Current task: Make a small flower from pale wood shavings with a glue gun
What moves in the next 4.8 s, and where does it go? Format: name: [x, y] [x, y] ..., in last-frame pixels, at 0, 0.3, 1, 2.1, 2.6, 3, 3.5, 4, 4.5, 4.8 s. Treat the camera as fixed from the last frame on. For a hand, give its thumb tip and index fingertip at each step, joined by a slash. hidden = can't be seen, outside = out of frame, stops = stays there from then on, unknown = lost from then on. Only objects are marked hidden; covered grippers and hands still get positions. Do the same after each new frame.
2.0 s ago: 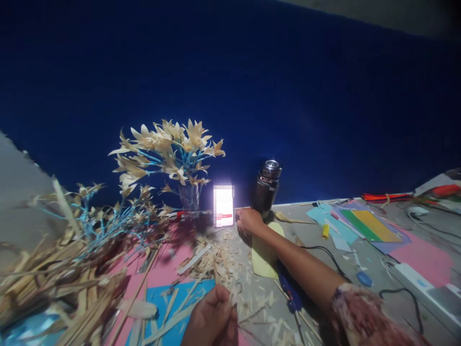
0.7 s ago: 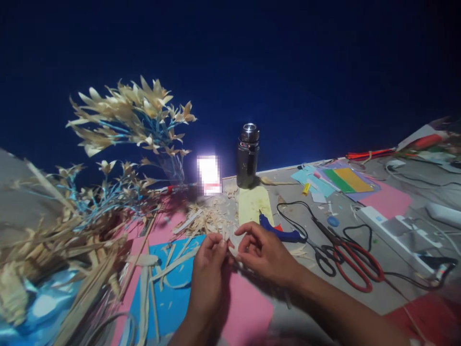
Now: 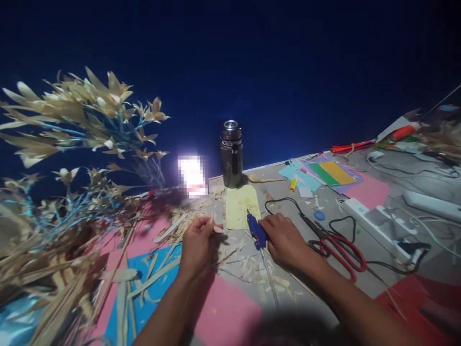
blue hot glue gun: [257, 232] [258, 231] [286, 200] hidden hidden [260, 231] [256, 237] [263, 247] stops
small pale wood-shaving flower: [219, 230] [225, 224] [230, 225] [228, 226] [228, 226] [228, 226] [228, 223] [240, 227] [249, 230] [246, 233]
left hand: [218, 219]/[212, 223] [226, 216]/[217, 219] [231, 216]/[223, 219] [226, 214]/[223, 218] [228, 215]/[223, 220] [226, 216]/[221, 220] [227, 213]/[221, 217] [236, 222]/[235, 225] [239, 224]/[233, 226] [243, 234]/[237, 239]
right hand: [272, 239]/[261, 228] [271, 239]/[261, 229] [287, 211]/[275, 208] unknown

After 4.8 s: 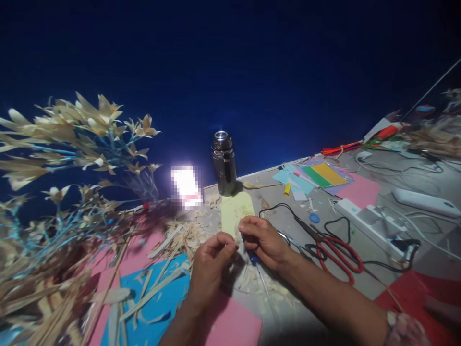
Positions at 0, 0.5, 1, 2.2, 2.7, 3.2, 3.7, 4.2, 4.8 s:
right hand: [238, 229]/[242, 231] [237, 240]/[238, 240] [235, 245]/[235, 242] [236, 246]/[238, 242] [235, 243]/[239, 242] [234, 242]/[239, 243] [233, 241]/[239, 243] [234, 242]/[238, 244] [234, 245]/[238, 246]

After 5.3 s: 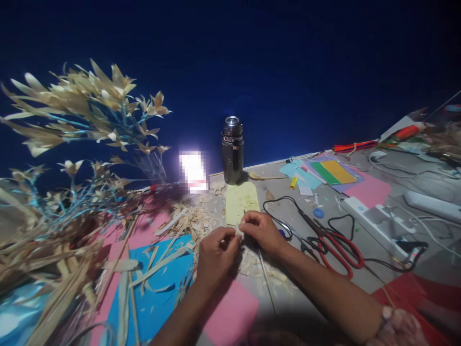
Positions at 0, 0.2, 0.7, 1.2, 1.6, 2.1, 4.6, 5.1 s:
right hand: [240, 227]/[244, 230] [240, 227]/[245, 230] [243, 218]/[246, 223] [249, 225]/[241, 227] [249, 225]/[242, 227] [246, 228]/[241, 230] [195, 178]/[205, 183] [200, 179]/[204, 182]

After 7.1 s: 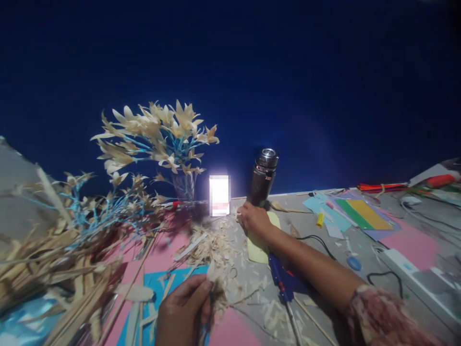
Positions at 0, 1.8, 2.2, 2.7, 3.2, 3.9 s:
small pale wood-shaving flower: [212, 274] hidden [258, 297] [258, 294] [261, 292] [258, 289]
right hand: [242, 217]/[240, 218] [251, 273]/[253, 273] [259, 287]/[262, 285] [259, 295]/[254, 292] [289, 286]/[285, 286] [267, 288]/[265, 292]

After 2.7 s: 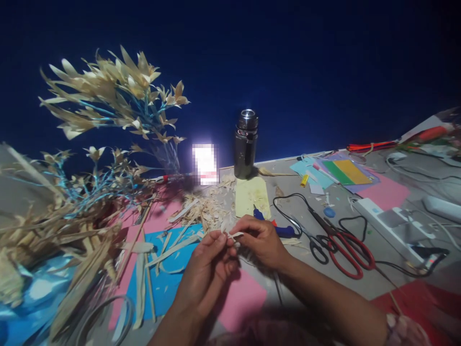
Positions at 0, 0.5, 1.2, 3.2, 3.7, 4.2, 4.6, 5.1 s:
blue hot glue gun: [271, 226] [271, 226] [271, 226] [276, 218] [279, 217] [281, 219] [283, 220] [273, 223]
small pale wood-shaving flower: [233, 236] [235, 234] [233, 233] [244, 212] stops
left hand: [230, 237]/[224, 237] [228, 234]/[217, 233] [229, 233]/[218, 233] [242, 207]/[234, 210] [241, 207]/[234, 211] [243, 208]/[234, 210] [243, 208]/[235, 211] [241, 206]/[232, 208]
right hand: [235, 237]/[230, 235] [260, 229]/[258, 230] [240, 231]/[240, 235] [278, 231]/[273, 235] [281, 230]/[276, 234] unknown

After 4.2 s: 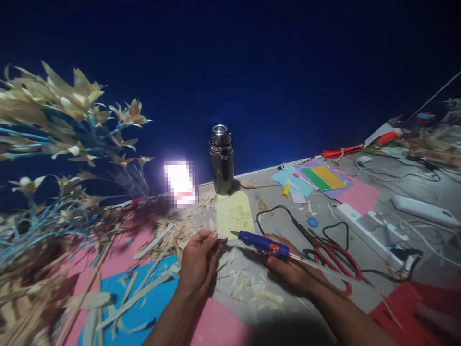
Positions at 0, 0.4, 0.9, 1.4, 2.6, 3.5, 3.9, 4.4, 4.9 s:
blue hot glue gun: [261, 244] [262, 246] [256, 246] [277, 250] stops
small pale wood-shaving flower: [225, 239] [225, 240] [224, 241] [228, 255] [226, 257] [228, 255] [230, 254] [230, 255] [230, 259]
left hand: [221, 234]/[212, 237] [220, 235]/[213, 238] [219, 232]/[208, 235] [225, 249]/[219, 251] [224, 255]/[217, 258] [222, 257]/[213, 258] [227, 260]/[218, 261] [224, 262]/[223, 265] [223, 265]/[226, 270]

